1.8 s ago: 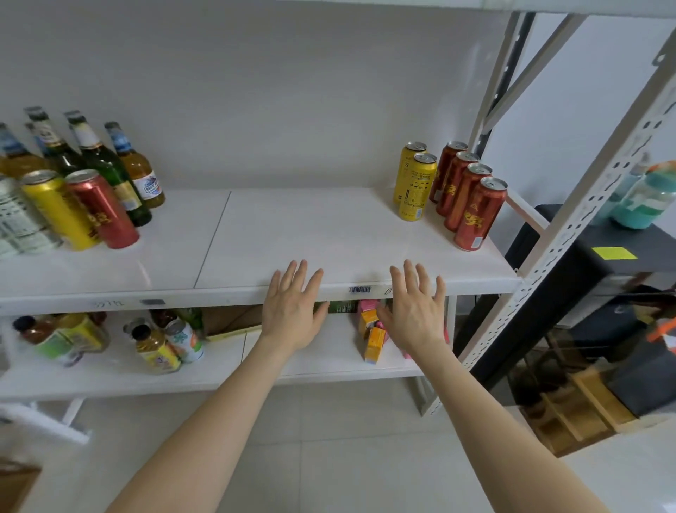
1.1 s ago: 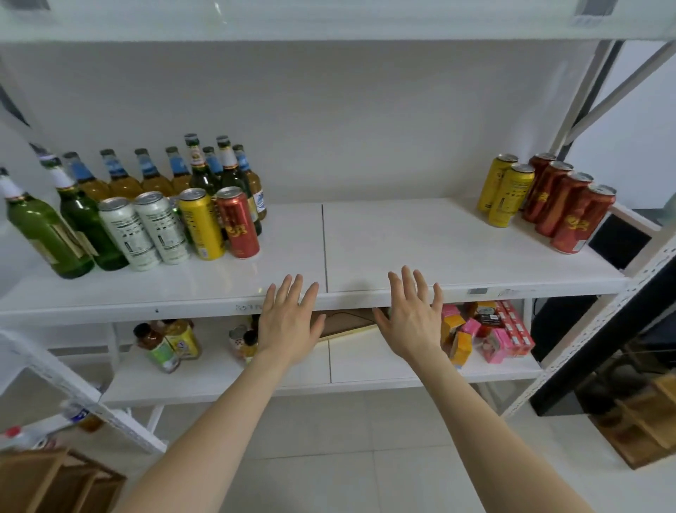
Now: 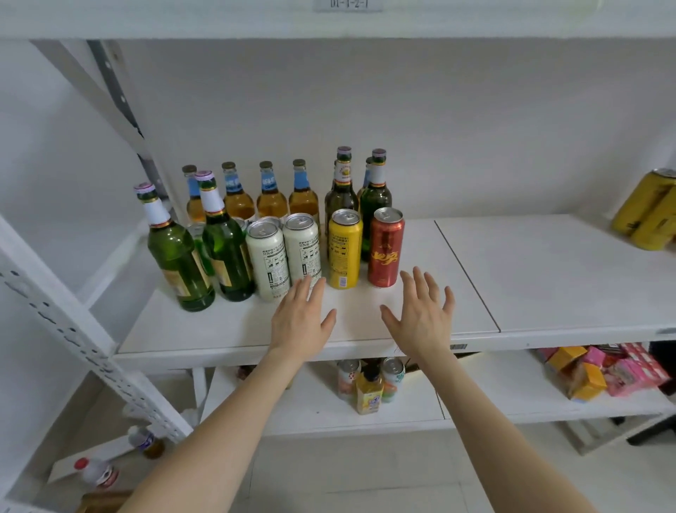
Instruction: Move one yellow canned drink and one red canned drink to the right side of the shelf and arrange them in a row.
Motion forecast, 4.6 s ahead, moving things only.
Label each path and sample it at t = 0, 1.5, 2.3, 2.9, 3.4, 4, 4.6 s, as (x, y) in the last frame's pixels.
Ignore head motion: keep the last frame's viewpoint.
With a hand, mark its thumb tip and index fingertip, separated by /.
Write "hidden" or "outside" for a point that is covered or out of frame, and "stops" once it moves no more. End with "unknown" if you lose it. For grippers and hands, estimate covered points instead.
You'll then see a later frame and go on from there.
tall yellow can: (344, 250) (348, 263) (316, 315) (416, 318) (571, 314) outside outside
tall red can: (386, 248) (395, 260) (416, 318) (518, 324) (651, 314) outside outside
left hand: (334, 306)/(319, 276) (366, 279)/(340, 260) (333, 325)/(315, 301) (434, 331)/(405, 302) (586, 329)/(536, 297) outside outside
right hand: (384, 303)/(406, 273) (386, 259)/(387, 247) (406, 307)/(413, 300) (506, 313)/(505, 305) (637, 305)/(625, 297) outside outside

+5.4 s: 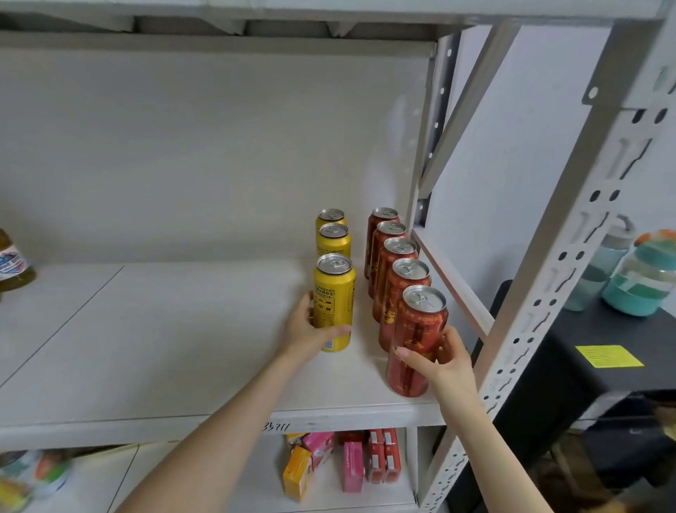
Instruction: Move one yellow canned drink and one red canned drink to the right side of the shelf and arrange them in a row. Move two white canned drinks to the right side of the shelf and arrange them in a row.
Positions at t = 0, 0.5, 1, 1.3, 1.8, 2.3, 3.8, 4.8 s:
tall yellow can: (334, 301) (333, 290) stops
left hand: (351, 328)/(328, 299) (347, 319)/(322, 292) (344, 315)/(323, 289) (342, 316)/(325, 290) (295, 350)/(279, 319) (209, 441)/(201, 387) outside outside
right hand: (398, 354)/(417, 328) (397, 354)/(415, 327) (397, 355)/(414, 329) (395, 351)/(419, 327) (407, 369)/(450, 337) (336, 448)/(368, 378) outside outside

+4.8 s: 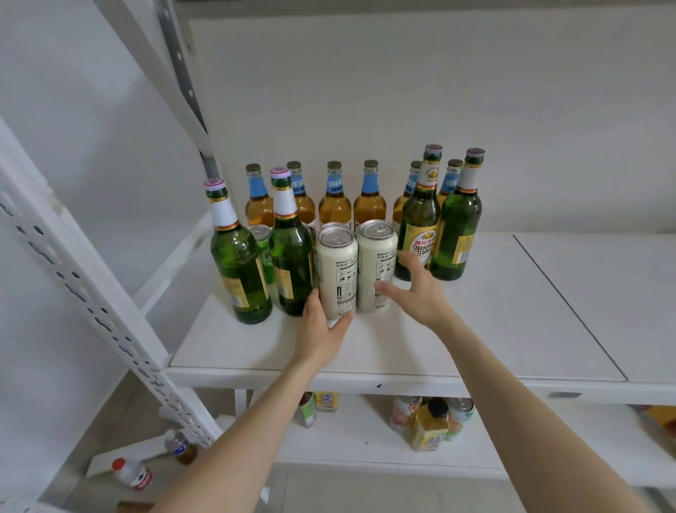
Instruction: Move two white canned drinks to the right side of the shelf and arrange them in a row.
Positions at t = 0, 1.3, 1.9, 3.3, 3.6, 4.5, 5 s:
tall white can: (337, 273) (316, 317) (339, 324) outside outside outside outside
tall white can: (376, 265) (407, 315) (440, 339) outside outside outside outside
left hand: (352, 312)/(321, 283) (341, 346)/(319, 315) (362, 358)/(339, 312) outside outside outside outside
right hand: (374, 281)/(395, 253) (401, 297)/(402, 299) (428, 316)/(435, 313) outside outside outside outside

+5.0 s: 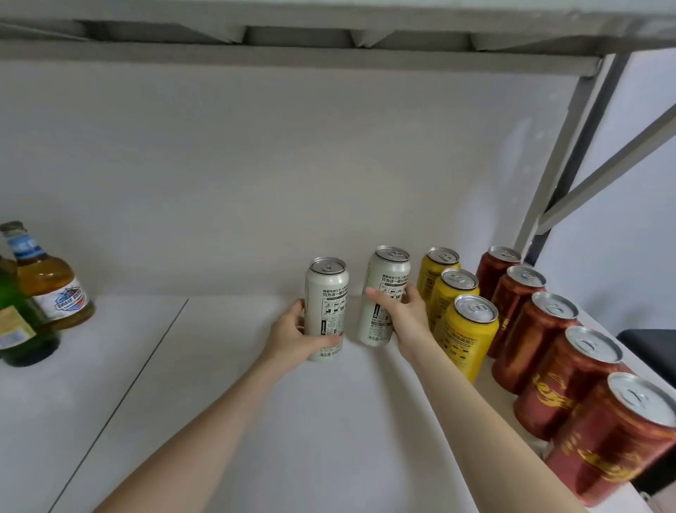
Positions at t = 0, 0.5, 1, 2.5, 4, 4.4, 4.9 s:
tall white can: (325, 309) (324, 309) (321, 313) (379, 338) (376, 320) stops
tall white can: (383, 296) (374, 293) (372, 293) (371, 277) stops
left hand: (341, 341)/(322, 311) (338, 341)/(322, 308) (333, 352)/(316, 317) (378, 391)/(364, 350) (358, 367)/(348, 338) (320, 420)/(309, 376) outside/(185, 487)
right hand: (366, 292)/(383, 281) (356, 292)/(378, 280) (364, 301)/(384, 288) (375, 344)/(389, 321) (377, 334)/(400, 325) (388, 409)/(416, 372) outside/(340, 464)

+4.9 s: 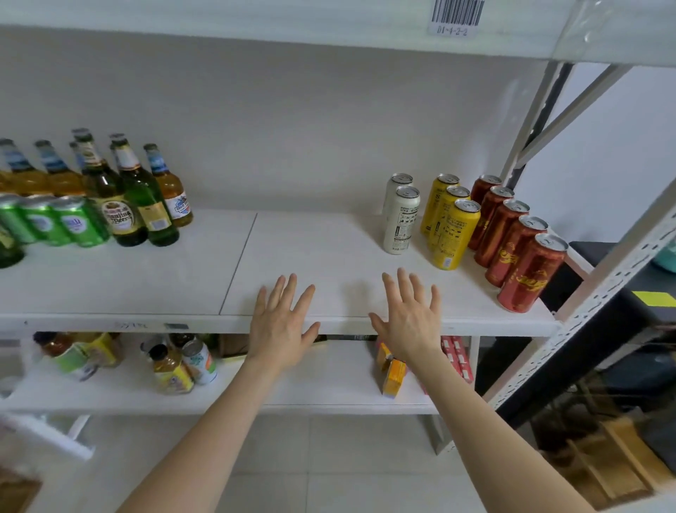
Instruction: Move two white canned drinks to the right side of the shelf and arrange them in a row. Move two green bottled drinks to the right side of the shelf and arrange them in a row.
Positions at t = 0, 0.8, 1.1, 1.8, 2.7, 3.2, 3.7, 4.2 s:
green glass bottle with white neck label: (6, 248) (6, 248) (6, 248) (6, 248) outside outside outside outside
left hand: (318, 317)/(309, 280) (126, 308)/(126, 272) (87, 290)/(88, 256) outside outside outside outside outside
right hand: (371, 311)/(389, 273) (190, 309)/(216, 271) (143, 287)/(168, 250) outside/(22, 242) outside outside outside outside

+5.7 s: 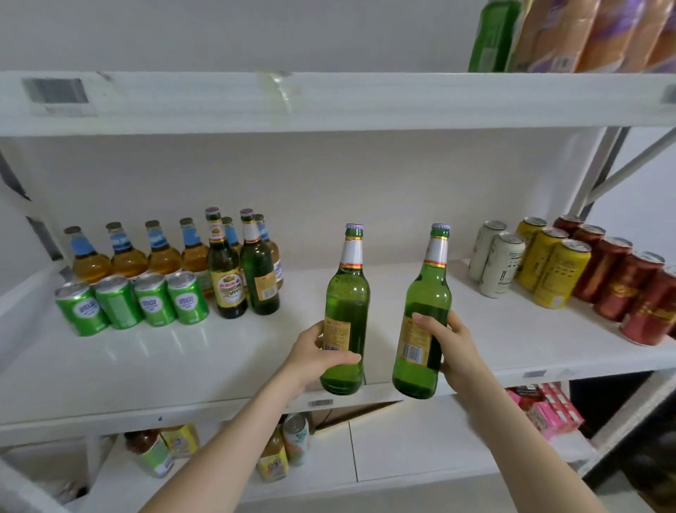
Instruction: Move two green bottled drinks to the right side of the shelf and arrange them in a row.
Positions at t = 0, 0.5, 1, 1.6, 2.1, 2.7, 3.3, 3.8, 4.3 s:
green glass bottle with white neck label: (345, 319) (456, 309) (462, 277) (431, 254) (428, 257) (425, 260) (469, 274) (483, 270) (473, 260)
green glass bottle with white neck label: (425, 322) (539, 297) (524, 264) (477, 238) (469, 237) (480, 233) (509, 222) stops
left hand: (360, 354)/(347, 328) (473, 340)/(444, 318) (475, 308)/(450, 290) (446, 282)/(422, 267) (441, 286)/(419, 269) (435, 302)/(412, 283) (470, 320)/(447, 296) (480, 319)/(464, 293) (468, 307)/(452, 286)
right hand: (413, 318)/(419, 309) (504, 299)/(504, 290) (492, 275)/(490, 265) (451, 253)/(459, 241) (445, 255)/(452, 241) (457, 272)/(467, 262) (466, 287)/(468, 268) (481, 282)/(481, 264) (470, 271)/(473, 256)

